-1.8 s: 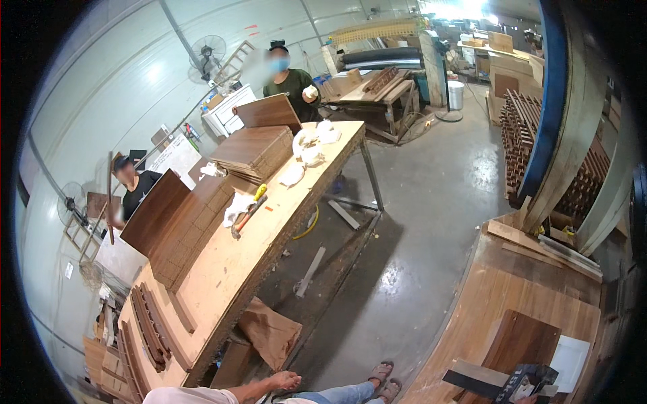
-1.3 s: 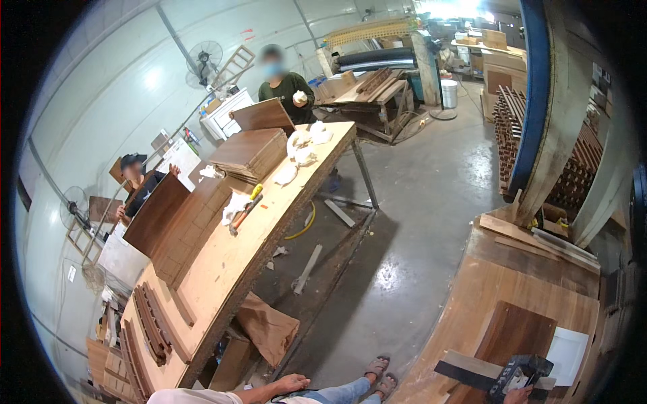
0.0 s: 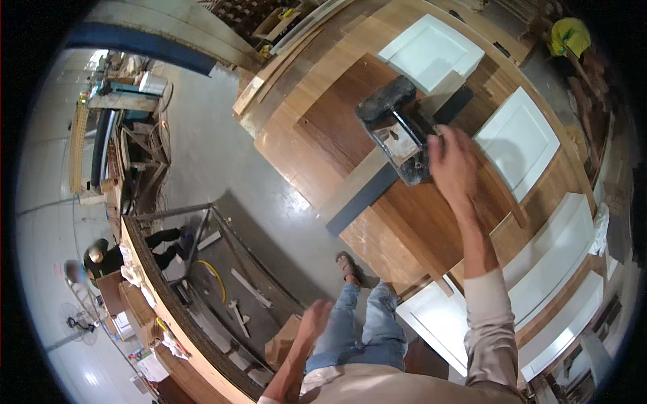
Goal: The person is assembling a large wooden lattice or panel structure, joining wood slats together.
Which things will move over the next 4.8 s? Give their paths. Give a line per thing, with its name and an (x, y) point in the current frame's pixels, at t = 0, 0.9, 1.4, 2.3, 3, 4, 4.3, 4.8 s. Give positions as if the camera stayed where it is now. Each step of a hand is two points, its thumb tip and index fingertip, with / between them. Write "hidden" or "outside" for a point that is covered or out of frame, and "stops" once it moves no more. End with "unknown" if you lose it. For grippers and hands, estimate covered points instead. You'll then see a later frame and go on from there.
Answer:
black 15 kg weight: (396, 129) (419, 179) (435, 295) (421, 347) (416, 341) (446, 335) (492, 284) (520, 221)
long black strip: (378, 186) (378, 186) (438, 209) (489, 241) (487, 258) stops
long pale wooden strip: (368, 170) (368, 170) (368, 170) (368, 170) (451, 143) (495, 228) (453, 253) (453, 253)
left hand: (329, 306)/(329, 306) (303, 319)/(302, 318) (401, 273)/(387, 247) (433, 277)/(433, 252) (413, 201)/(400, 177) (436, 257)/(431, 227) (316, 273)/(310, 263) (264, 364)/(265, 366)
right hand: (435, 139)/(446, 128) (414, 169)/(424, 174) (435, 305)/(444, 298) (410, 352)/(414, 351) (403, 349)/(410, 346) (442, 337)/(441, 336) (505, 278)/(503, 279) (527, 205)/(526, 211)

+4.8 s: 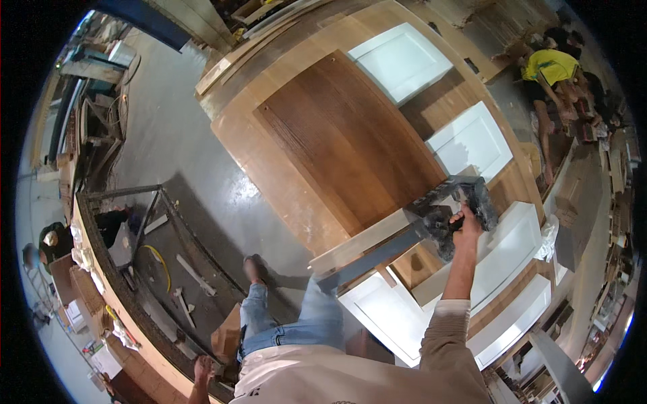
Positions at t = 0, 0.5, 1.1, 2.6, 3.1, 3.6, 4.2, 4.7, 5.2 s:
left hand: (207, 357)/(209, 359) (235, 352)/(239, 353) (226, 340)/(232, 339) (186, 305)/(199, 307) (199, 319)/(209, 317) (153, 330)/(153, 340) (153, 315)/(151, 313) (135, 274)/(138, 278) (133, 265)/(136, 271)
right hand: (462, 202)/(461, 207) (458, 204)/(459, 210) (322, 275)/(323, 277) (291, 177)/(302, 167) (216, 177)/(223, 176) (166, 211)/(174, 212) (266, 148)/(285, 131) (271, 120)/(288, 106) (329, 65)/(347, 61)

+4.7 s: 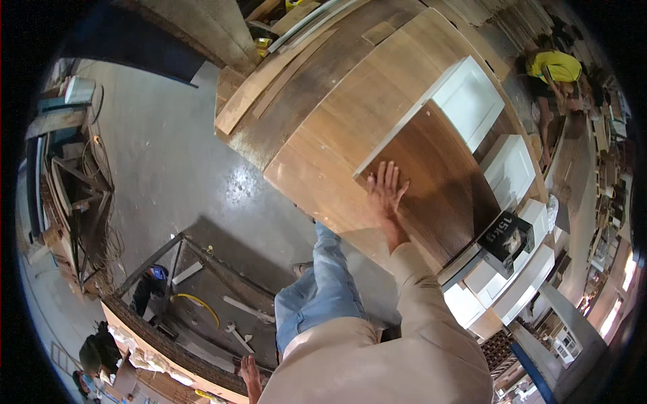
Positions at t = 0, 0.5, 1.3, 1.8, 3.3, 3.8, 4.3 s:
left hand: (249, 360)/(244, 357) (249, 356)/(245, 354) (266, 360)/(262, 354) (297, 368)/(301, 364) (330, 403)/(331, 396) outside/(337, 399) outside
right hand: (372, 179)/(387, 163) (419, 113)/(433, 106) (367, 176)/(374, 157) (363, 180)/(374, 157) unknown

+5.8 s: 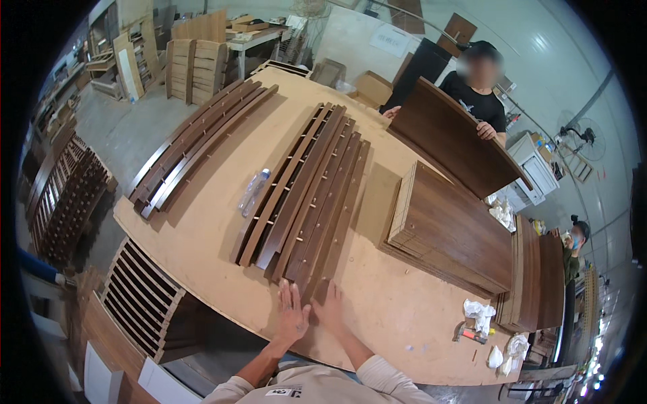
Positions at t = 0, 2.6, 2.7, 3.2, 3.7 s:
left hand: (306, 309)/(292, 288) outside outside outside (486, 403)/(483, 400)
right hand: (313, 300)/(335, 280) outside outside outside outside

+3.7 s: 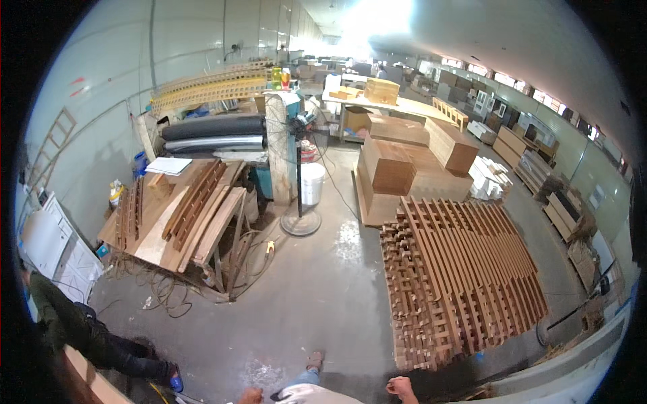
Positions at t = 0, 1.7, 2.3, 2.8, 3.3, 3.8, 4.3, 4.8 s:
wooden slat with dowels: hidden (391, 271) (399, 292) (404, 314) (406, 304) (398, 276) (397, 272) (401, 271)
left hand: (265, 391)/(263, 392) (397, 208)/(392, 207) (405, 224)/(400, 223) (403, 241)/(400, 240) (414, 239)/(407, 237) (399, 211)/(392, 213) (399, 215)/(393, 213) (405, 216)/(401, 212)
right hand: (389, 387)/(391, 385) (433, 365)/(428, 371) (435, 366)/(430, 370) (447, 382)/(448, 390) (445, 372)/(438, 378) (444, 338)/(437, 342) (439, 332)/(432, 332) (441, 326)/(441, 338)

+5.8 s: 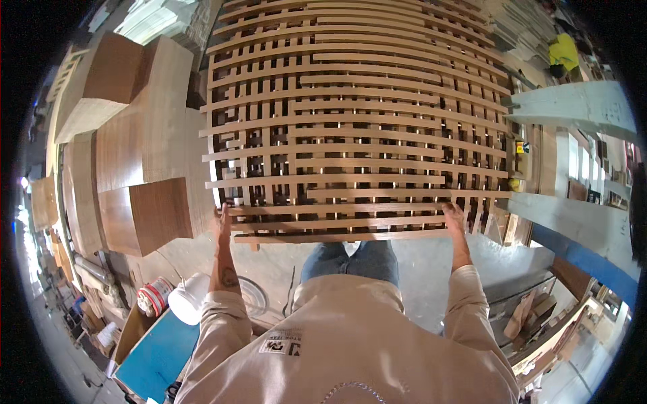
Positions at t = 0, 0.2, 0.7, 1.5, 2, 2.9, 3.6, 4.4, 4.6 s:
wooden slat with dowels: (341, 236) (341, 236) (341, 236) (341, 236) (341, 236) (341, 236) (341, 236) (372, 237) (382, 237)
bunch of wooden slats: (339, 215) (347, 214) (386, 216) (406, 215) (405, 207) (375, 203) (375, 198) stops
left hand: (225, 203)/(219, 205) (230, 202)/(231, 204) (265, 199)/(261, 198) (306, 194)/(293, 190) (309, 191)/(294, 186) (272, 194)/(261, 196) (265, 196)/(258, 199) (281, 237)/(285, 238) (290, 245)/(297, 238)
right hand: (445, 205)/(452, 203) (450, 201)/(454, 203) (481, 206)/(483, 207) (507, 196)/(508, 193) (506, 193)/(504, 196) (482, 191)/(488, 195) (479, 191)/(488, 192) (472, 229)/(472, 232) (484, 226)/(479, 223)

